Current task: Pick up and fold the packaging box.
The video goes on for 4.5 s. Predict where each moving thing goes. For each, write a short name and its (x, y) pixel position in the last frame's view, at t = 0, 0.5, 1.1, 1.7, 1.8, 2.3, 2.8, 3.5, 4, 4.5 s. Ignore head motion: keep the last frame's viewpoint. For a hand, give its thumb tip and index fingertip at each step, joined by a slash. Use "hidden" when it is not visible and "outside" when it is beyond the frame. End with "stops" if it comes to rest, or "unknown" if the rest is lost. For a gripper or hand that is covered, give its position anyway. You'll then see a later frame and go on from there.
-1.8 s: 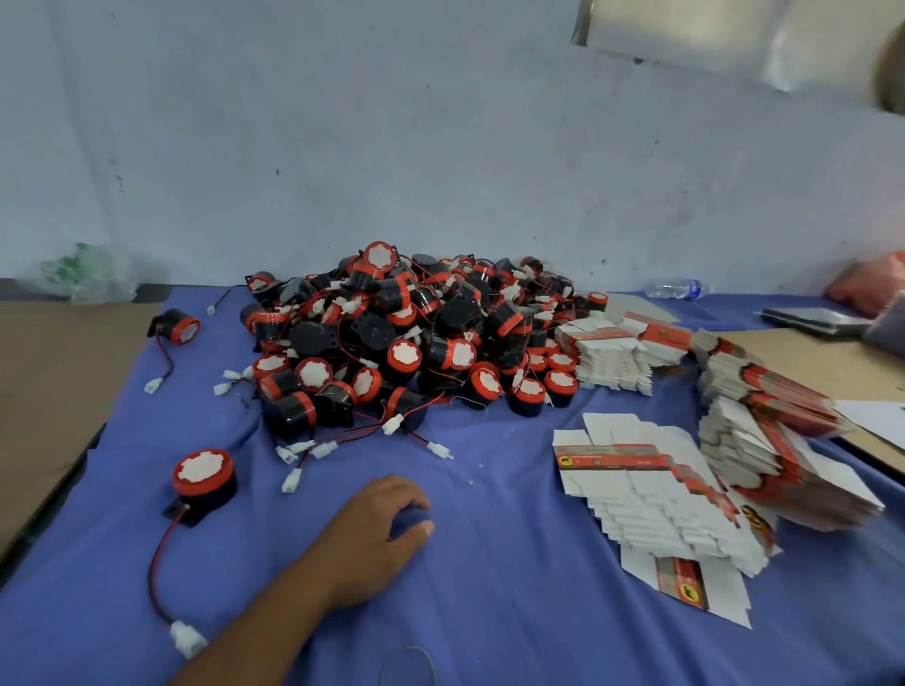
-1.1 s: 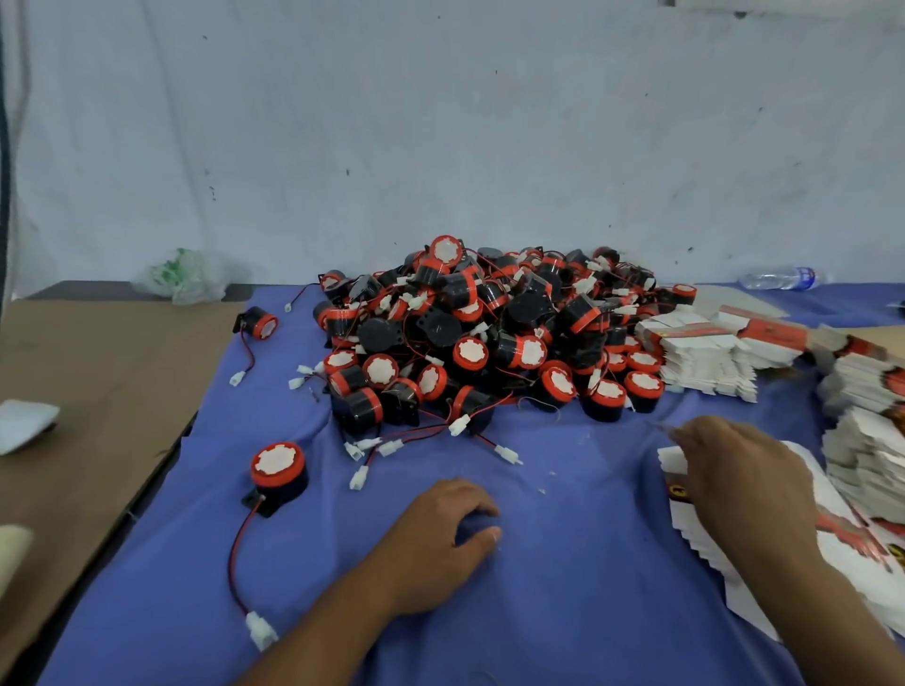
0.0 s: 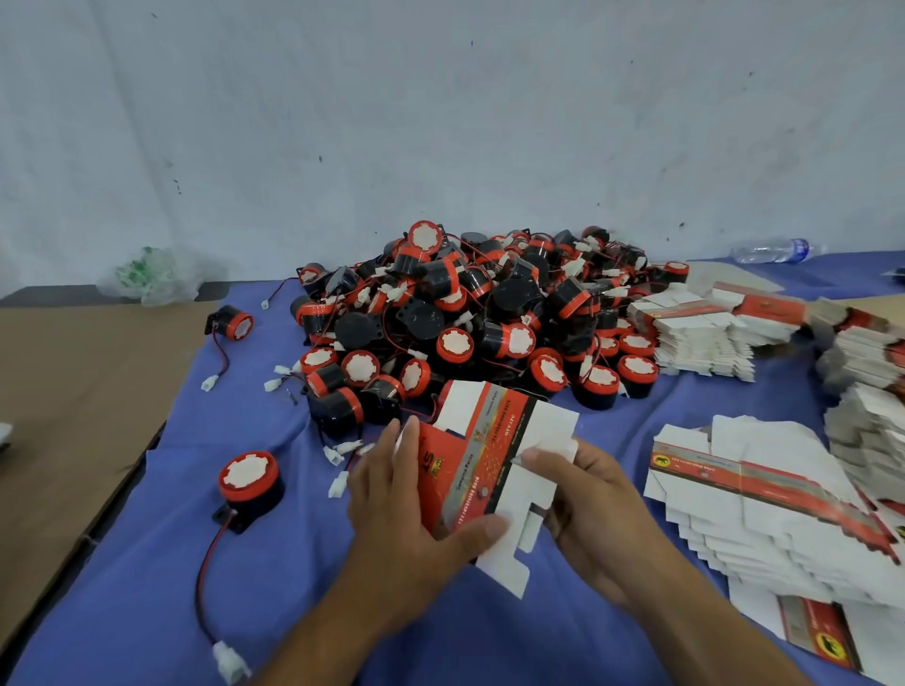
red and white packaging box: (484, 470) (479, 464) (478, 436) (446, 473) (456, 474) (479, 490) (503, 528) (467, 540) (498, 505) (475, 493)
left hand: (498, 520)/(408, 411) (513, 519)/(437, 441) (517, 565)/(466, 412) (467, 517)/(413, 397) (462, 497)/(433, 391) (466, 526)/(439, 406) (467, 566)/(491, 439) (442, 498)/(468, 486) (499, 519)/(496, 462) (449, 470)/(443, 425)
right hand: (526, 452)/(500, 437) (525, 439)/(493, 460) (494, 500)/(466, 465) (493, 534)/(464, 481) (498, 526)/(468, 484) (504, 491)/(503, 426) (492, 516)/(491, 470) (497, 535)/(460, 479) (507, 477)/(492, 470) (486, 495)/(478, 455)

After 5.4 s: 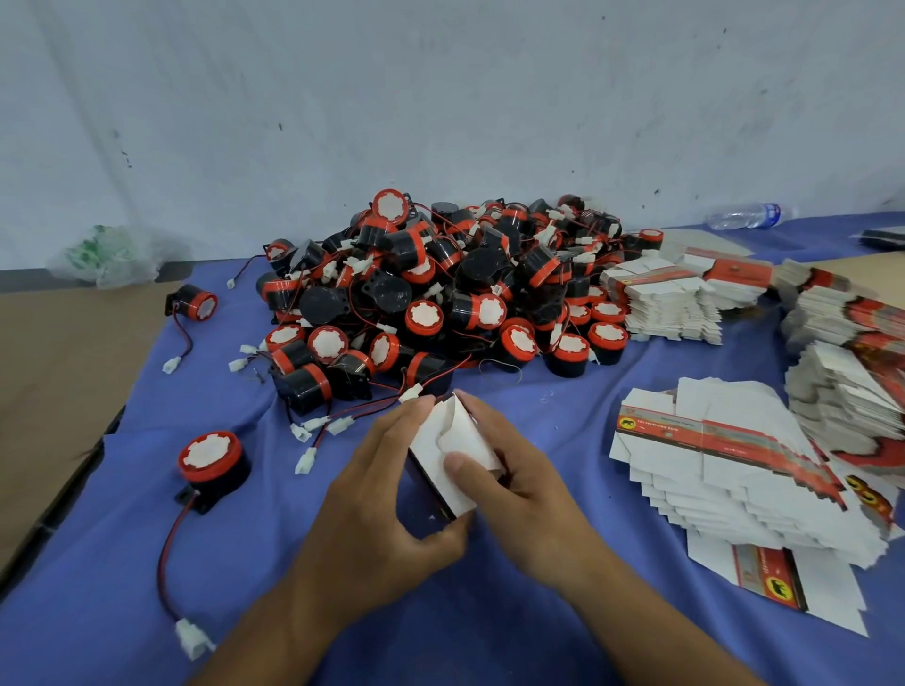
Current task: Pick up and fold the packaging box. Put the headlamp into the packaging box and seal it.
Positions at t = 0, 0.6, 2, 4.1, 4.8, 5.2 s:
red and white packaging box: (450, 460) (449, 461) (445, 453) (484, 413) stops
black and red headlamp: (213, 465) (213, 465) (213, 465) (397, 447) (418, 435) (420, 433)
left hand: (470, 508)/(432, 402) (474, 507)/(435, 407) (439, 494)/(423, 433) (424, 461)/(415, 396) (432, 448)/(413, 407) (444, 451)/(403, 420)
right hand: (449, 459)/(445, 400) (455, 448)/(456, 382) (462, 495)/(457, 449) (448, 491)/(415, 483) (464, 458)/(427, 442) (396, 475)/(417, 395)

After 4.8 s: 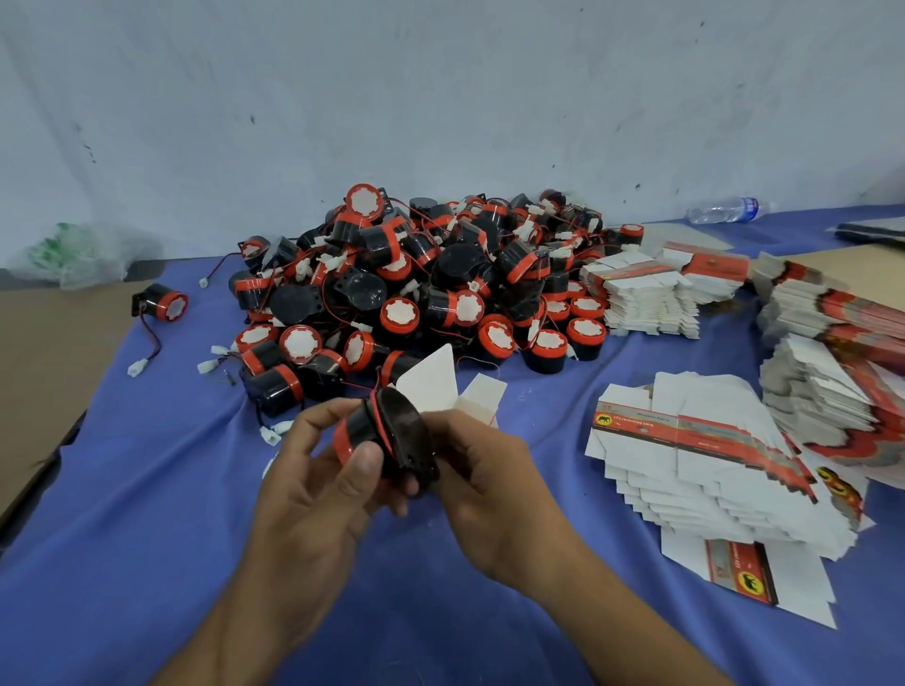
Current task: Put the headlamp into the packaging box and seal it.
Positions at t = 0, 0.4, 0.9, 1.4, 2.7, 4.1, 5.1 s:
red and white packaging box: (450, 405) (450, 405) (454, 417) (429, 495) (452, 488) (428, 485) (452, 498)
black and red headlamp: (385, 437) (386, 435) (385, 428) (393, 449) (455, 447) (453, 480) (457, 481)
left hand: (390, 453)/(376, 409) (407, 455)/(366, 422) (410, 451)/(371, 377) (414, 486)/(390, 415) (440, 491)/(447, 459) (451, 513)/(440, 449) (457, 522)/(451, 470)
right hand: (433, 459)/(394, 444) (362, 479)/(382, 396) (454, 464)/(438, 462) (401, 484)/(422, 417) (455, 459)/(454, 410) (419, 491)/(413, 437) (490, 453)/(482, 464)

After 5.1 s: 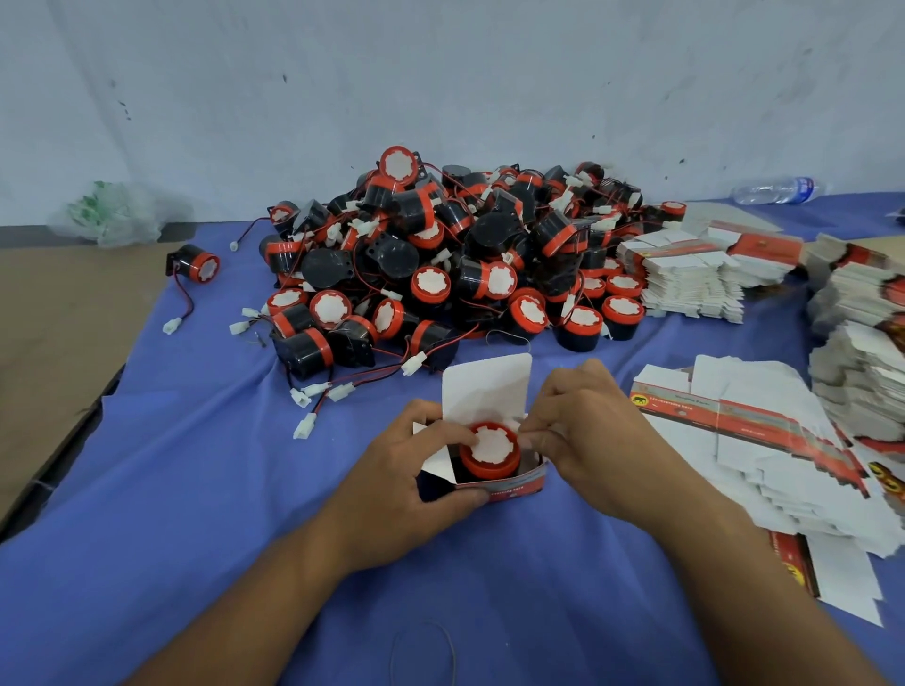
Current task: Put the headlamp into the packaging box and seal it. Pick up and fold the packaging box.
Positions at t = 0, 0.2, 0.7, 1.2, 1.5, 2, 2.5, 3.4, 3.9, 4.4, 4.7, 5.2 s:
red and white packaging box: (486, 467) (488, 467) (489, 453) (473, 448) (472, 447) (470, 449) (461, 463) (468, 456) hidden hidden hidden hidden
red and white packaging box: (690, 410) (690, 410) (690, 410) (690, 410) (690, 410) (690, 410) (690, 410) (690, 410) (690, 410) (690, 410) (676, 409) (458, 408)
left hand: (487, 491)/(483, 440) (487, 483)/(476, 432) (480, 475)/(447, 395) (458, 446)/(470, 401) (454, 443)/(430, 403) (452, 449)/(455, 413) (439, 433)/(454, 406) (449, 467)/(459, 427) (439, 462)/(445, 459) (443, 466)/(452, 465) (443, 463)/(450, 465) (497, 490)/(427, 349)
right hand: (523, 425)/(514, 436) (522, 440)/(515, 448) (499, 429)/(551, 358) (486, 424)/(480, 404) (477, 450)/(475, 417) (483, 460)/(468, 413) (479, 434)/(462, 411) (461, 490)/(462, 458) (879, 332)/(883, 260) (711, 444)/(738, 356) (652, 431)/(660, 433) (490, 393)/(456, 394)

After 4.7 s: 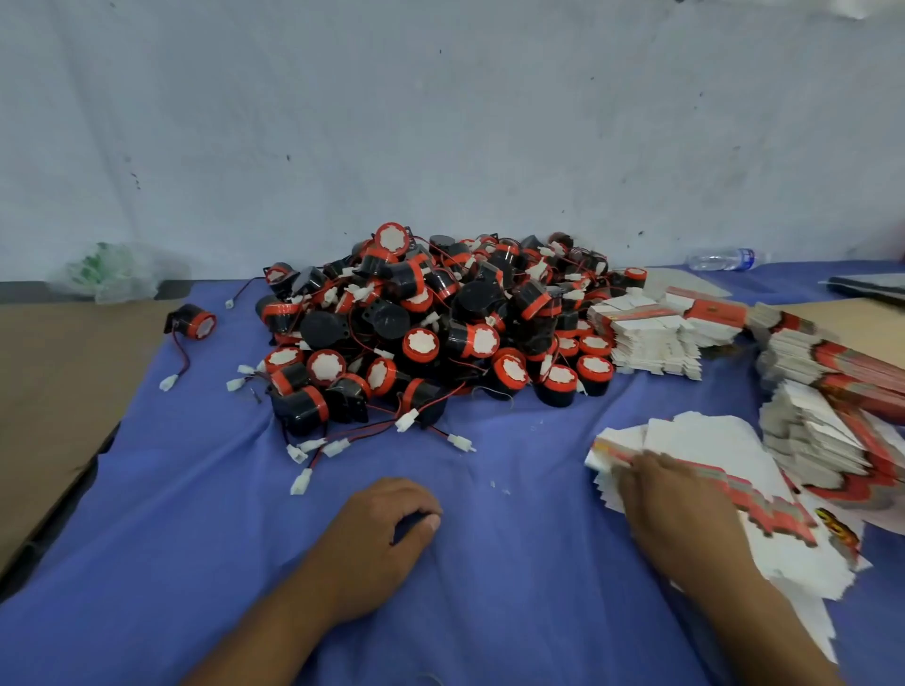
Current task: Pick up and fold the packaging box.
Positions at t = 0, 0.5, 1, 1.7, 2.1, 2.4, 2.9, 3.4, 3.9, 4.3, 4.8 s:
red and white packaging box: (643, 461) (451, 464) (439, 469) (452, 500) (471, 514) (478, 545) (484, 554) (472, 487) (427, 500) (448, 471) (459, 498)
left hand: (434, 517)/(441, 519) (487, 540)/(422, 410) (439, 518)/(413, 412) (457, 543)/(422, 414) (458, 559)/(470, 469) (464, 511)/(458, 488) (473, 537)/(472, 489) (430, 479)/(452, 451) (395, 455)/(428, 453) (482, 525)/(437, 433) (494, 550)/(459, 455)
right hand: (624, 483)/(631, 485) (479, 449)/(449, 451) (474, 474)/(464, 500) (449, 521)/(435, 444) (447, 531)/(460, 454) (458, 514)/(434, 466) (466, 504)/(453, 475) (479, 477)/(461, 461) (440, 497)/(423, 468) (461, 466)/(456, 461) (453, 490)/(447, 463)

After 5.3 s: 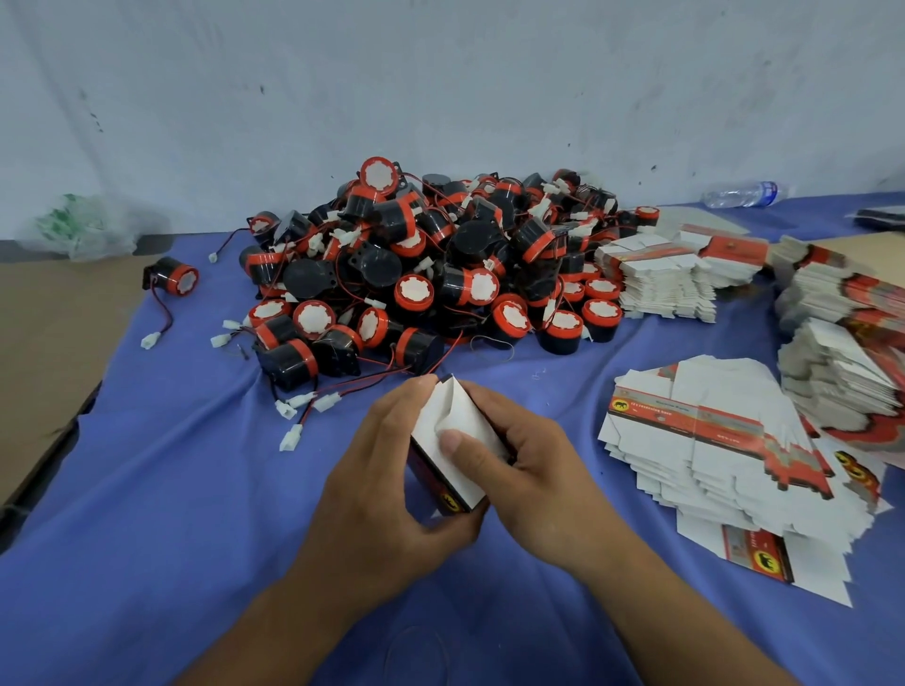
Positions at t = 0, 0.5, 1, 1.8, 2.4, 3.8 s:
red and white packaging box: (455, 446) (449, 443) (449, 446) (433, 430) (447, 440) (460, 437)
left hand: (481, 495)/(434, 376) (476, 489)/(429, 378) (469, 486)/(446, 394) (472, 478)/(412, 374) (473, 480)/(427, 384) (433, 474)/(419, 427)
right hand: (449, 432)/(433, 390) (454, 425)/(444, 366) (464, 422)/(450, 362) (457, 441)/(446, 396) (463, 426)/(455, 402) (473, 475)/(505, 432)

